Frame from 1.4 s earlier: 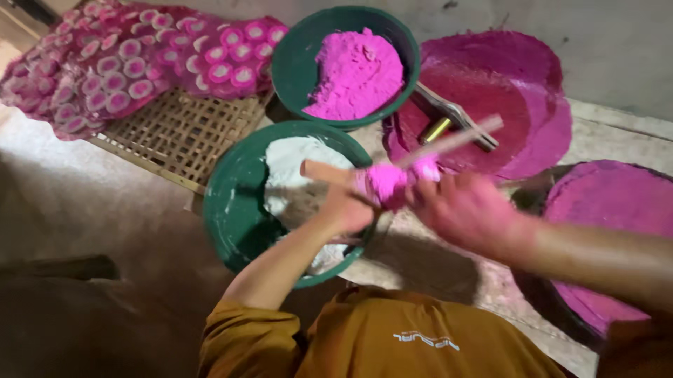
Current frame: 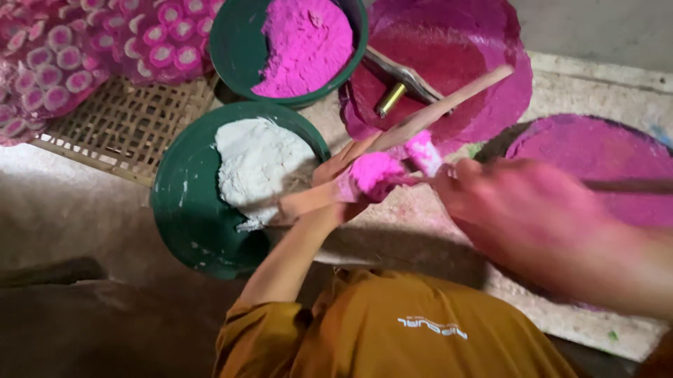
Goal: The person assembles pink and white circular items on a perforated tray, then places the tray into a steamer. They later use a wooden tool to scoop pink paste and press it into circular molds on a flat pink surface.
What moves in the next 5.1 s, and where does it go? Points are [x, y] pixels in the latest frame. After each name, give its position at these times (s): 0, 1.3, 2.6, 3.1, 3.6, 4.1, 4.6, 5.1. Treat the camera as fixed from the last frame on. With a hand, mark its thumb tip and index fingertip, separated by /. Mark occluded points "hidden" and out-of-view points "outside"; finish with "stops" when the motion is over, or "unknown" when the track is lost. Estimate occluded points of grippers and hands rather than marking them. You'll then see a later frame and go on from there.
wooden press handle with brass barrel: [363, 184] [328, 130] [497, 276] [628, 260] outside [644, 282] [614, 249] [603, 244]
wooden press plunger: [405, 131] [322, 64] [573, 318] outside outside outside [648, 231] [633, 231]
wooden-handled spatula for pink paste: [494, 183] [386, 162] [332, 51] stops
thin white ring mold: hidden [552, 219] [552, 219] [555, 230] [558, 240] [614, 231] stops
left hand: [370, 166]/[374, 138] [346, 112]/[306, 75] [521, 315]/[529, 284] [619, 274]/[637, 244] [560, 226]/[548, 208] [610, 204]/[653, 186] [550, 168]/[563, 165] [536, 171]/[555, 168]
right hand: [475, 189]/[460, 167] [397, 175]/[387, 149] [555, 310]/[573, 304] outside outside outside/[662, 319] outside/[655, 290] [666, 254]/[652, 291]

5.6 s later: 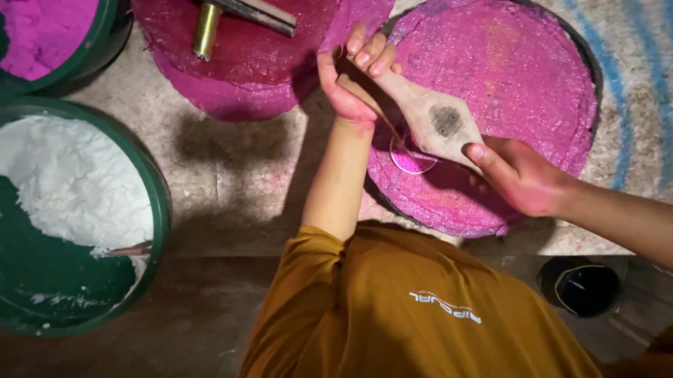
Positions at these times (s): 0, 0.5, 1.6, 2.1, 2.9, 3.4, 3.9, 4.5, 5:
wooden press handle with brass barrel: [410, 134] [520, 123] [588, 129] [565, 128] [408, 125] [408, 106] [441, 117] [614, 103] [566, 134]
wooden press plunger: [442, 122] [591, 125] [668, 155] [637, 146] [434, 107] [442, 95] [473, 101] [668, 118] [612, 141]
thin white ring mold: [413, 151] [412, 148] [415, 112] [412, 121] [410, 132] [410, 132] [410, 132] [415, 126] [411, 49]
left hand: [328, 53]/[351, 54] [417, 129]/[421, 76] [385, 142]/[373, 110] [411, 159]/[413, 136] [298, 43]/[335, 60] [315, 19]/[346, 42] [350, 40]/[379, 55] [405, 154]/[413, 84] [483, 160]/[522, 91]
right hand: [470, 147]/[464, 169] [595, 161]/[568, 187] outside/[571, 180] [658, 198]/[565, 169] [470, 125]/[477, 162] [469, 113]/[474, 129] [510, 118]/[518, 145] outside/[596, 159] [586, 203]/[572, 203]

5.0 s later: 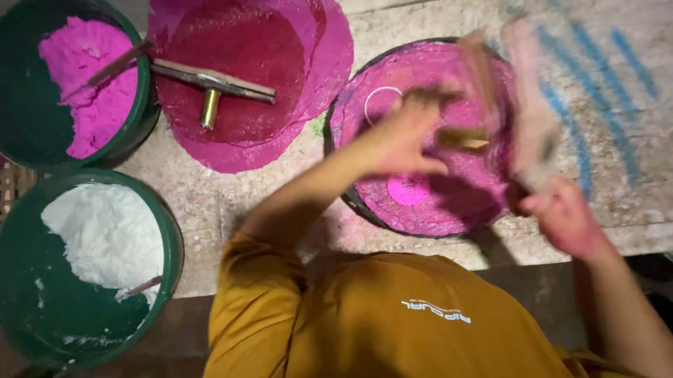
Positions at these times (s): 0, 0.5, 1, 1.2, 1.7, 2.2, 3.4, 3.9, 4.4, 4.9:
wooden press handle with brass barrel: [498, 136] [348, 330] [37, 313] [87, 249] [79, 230] [95, 217] [210, 210] [202, 203] [169, 183] [164, 161]
wooden press plunger: [536, 136] [383, 343] [226, 274] [124, 172] [57, 164] [64, 140] [216, 151] [207, 136] [137, 120] [99, 93]
wooden-handled spatula for pink paste: [107, 71] [107, 71] [107, 71] [107, 71] [109, 50] [155, 127] [302, 182] [300, 160] [246, 134] [257, 135]
left hand: [434, 168]/[447, 106] [343, 337]/[351, 308] [110, 336]/[133, 290] [101, 267]/[123, 236] [102, 227]/[112, 219] [123, 219]/[128, 211] [221, 194]/[212, 163] [204, 186]/[193, 151] [180, 166]/[150, 146] [169, 158]/[122, 137]
right hand: [526, 191]/[525, 198] [416, 351]/[415, 289] [233, 223]/[233, 208] [86, 119]/[51, 125] [118, 58]/[100, 44] [168, 129]/[150, 120] [275, 207]/[236, 182] [263, 200]/[233, 173] [228, 166]/[198, 145] [234, 163]/[223, 140]

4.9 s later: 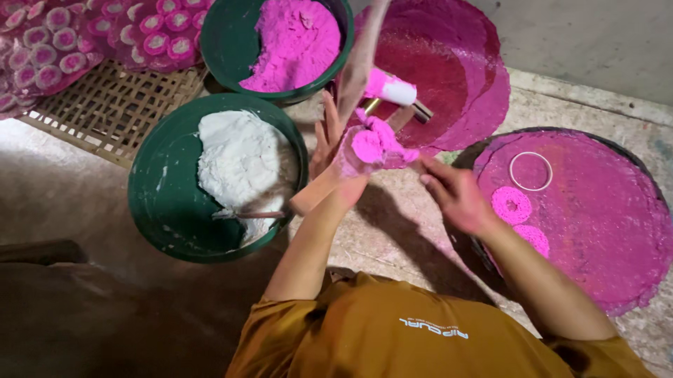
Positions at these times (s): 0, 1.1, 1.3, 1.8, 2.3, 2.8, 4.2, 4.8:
wooden press handle with brass barrel: [361, 150] [403, 237] [460, 302] [567, 259] outside [660, 263] [535, 226] [539, 212]
wooden press plunger: [357, 76] [523, 248] [534, 356] [658, 305] outside outside [564, 227] [571, 221]
wooden-handled spatula for pink paste: [421, 166] [326, 83] stops
thin white ring mold: [530, 171] [530, 171] [530, 171] [530, 171] [530, 171] [545, 220] [527, 234] [527, 234]
round tray lined with pink mesh: [570, 220] [570, 220] [570, 220] [570, 220] [571, 233] [605, 221] stops
left hand: [365, 150]/[345, 115] [422, 246]/[432, 235] [466, 336]/[491, 318] [537, 267]/[566, 240] [481, 187]/[481, 176] [501, 244]/[512, 222] [491, 154]/[509, 155] [506, 141]/[522, 146]
right hand: [422, 184]/[421, 161] [513, 284]/[523, 236] [523, 356]/[527, 351] outside/[589, 310] outside/[649, 317] outside/[638, 294] [592, 251]/[571, 287] [591, 248]/[571, 264]

